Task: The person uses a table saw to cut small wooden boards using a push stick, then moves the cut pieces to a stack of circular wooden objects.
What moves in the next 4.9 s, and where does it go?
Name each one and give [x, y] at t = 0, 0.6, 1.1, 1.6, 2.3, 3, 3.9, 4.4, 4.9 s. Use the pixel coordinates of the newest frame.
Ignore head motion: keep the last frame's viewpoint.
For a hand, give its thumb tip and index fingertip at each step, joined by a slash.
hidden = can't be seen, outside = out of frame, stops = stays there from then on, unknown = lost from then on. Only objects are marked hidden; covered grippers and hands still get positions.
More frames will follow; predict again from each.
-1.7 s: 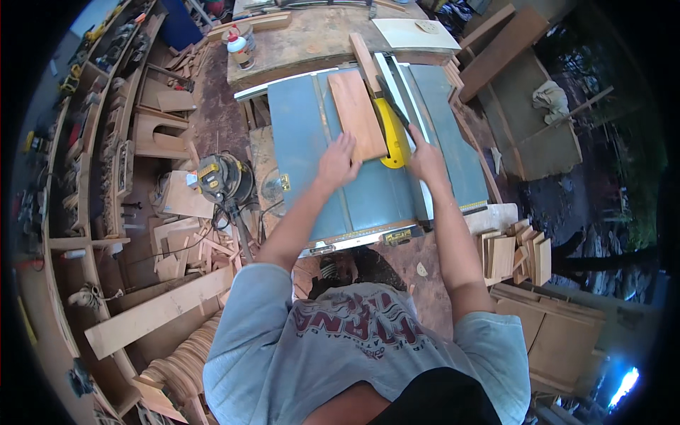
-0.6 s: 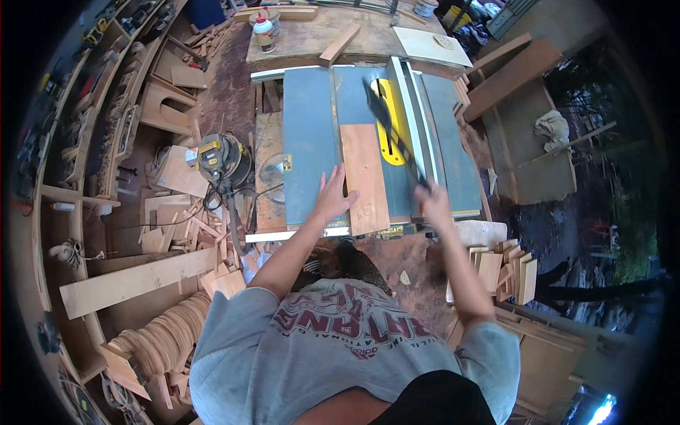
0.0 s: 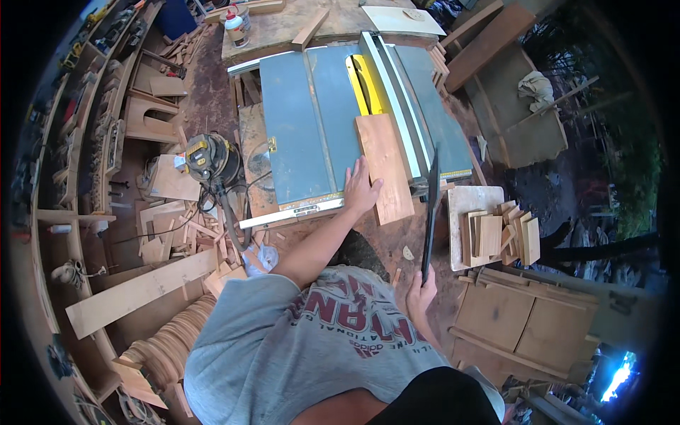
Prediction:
black push stick: [431, 210] [419, 244] [415, 211] [409, 190] [402, 156] [395, 126] [363, 23] [362, 28] [437, 198]
reddish wooden board: [384, 168] [379, 149] [375, 137] [371, 120] [362, 94] [352, 76] [349, 135] [348, 142] [388, 177]
narrow wooden strip: hidden hidden hidden hidden hidden [366, 66] [314, 23] stops
left hand: [381, 180]/[360, 156] [376, 159]/[357, 137] [373, 150]/[354, 128] [373, 171]/[357, 141] [365, 141]/[350, 118] [360, 116]/[345, 95] [354, 191]/[348, 164] [349, 143]/[332, 128] [385, 186]/[370, 164]
right hand: [420, 274]/[427, 261] [434, 313]/[437, 288] [430, 282]/[432, 253] [424, 260]/[427, 229] [422, 223]/[422, 190] [415, 187]/[412, 155] [373, 44]/[374, 34] [391, 60]/[386, 50] [415, 252]/[421, 246]

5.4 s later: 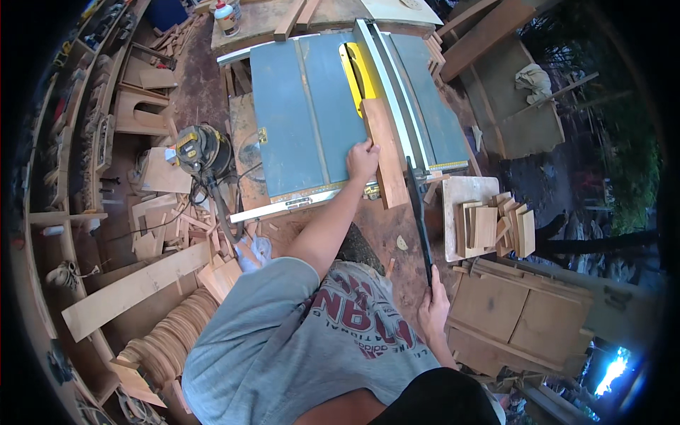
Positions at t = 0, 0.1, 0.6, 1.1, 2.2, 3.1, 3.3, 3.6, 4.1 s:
black push stick: [420, 221] [422, 232] [413, 226] [407, 202] [400, 158] [389, 124] [387, 116] [391, 111] [374, 65]
reddish wooden board: [385, 152] [385, 150] [383, 145] [378, 127] [369, 96] [362, 69] [359, 63] [368, 61] [352, 29]
thin wooden offcut: hidden hidden hidden hidden hidden [351, 70] [349, 65] [358, 64] [351, 49]
left hand: [378, 147]/[371, 141] [378, 145]/[371, 139] [378, 140]/[369, 135] [379, 151]/[371, 136] [372, 136]/[366, 127] [369, 144]/[368, 130] [368, 145]/[369, 136] [371, 214]/[374, 215] [306, 193]/[316, 185]
right hand: [432, 289]/[438, 266] [434, 303]/[439, 278] [430, 298]/[430, 271] [425, 275]/[426, 244] [421, 231]/[419, 196] [410, 192]/[406, 157] [405, 184]/[403, 147] [406, 179]/[405, 141] [389, 119]/[386, 88]

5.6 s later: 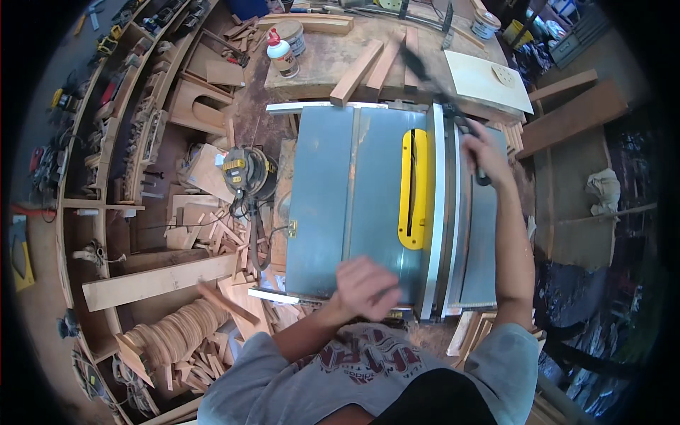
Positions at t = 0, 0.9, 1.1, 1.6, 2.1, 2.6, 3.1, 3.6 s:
reddish wooden board: [411, 58] [411, 58] [420, 57] [385, 46] [206, 223] [137, 368] [126, 370] [130, 368]
narrow wooden strip: [356, 72] [365, 58] [385, 64] [376, 52] [217, 210] [140, 365] [135, 380] [136, 379]
narrow wooden strip: [384, 66] [384, 66] [384, 66] [378, 49] [206, 224] [139, 370] [130, 375] [133, 374]
left hand: [395, 277]/[388, 269] [357, 71]/[350, 65] [345, 82]/[344, 75] [259, 298]/[257, 292] [330, 403]/[332, 404] [230, 376]/[228, 371] [342, 399]/[345, 397] [199, 382]/[199, 377]
right hand: [466, 141]/[458, 123] [419, 68]/[425, 67] [407, 68]/[418, 67] [362, 69]/[400, 54] [339, 39]/[343, 47] [144, 367]/[141, 350] [142, 382]/[128, 363] [153, 368]/[145, 359]

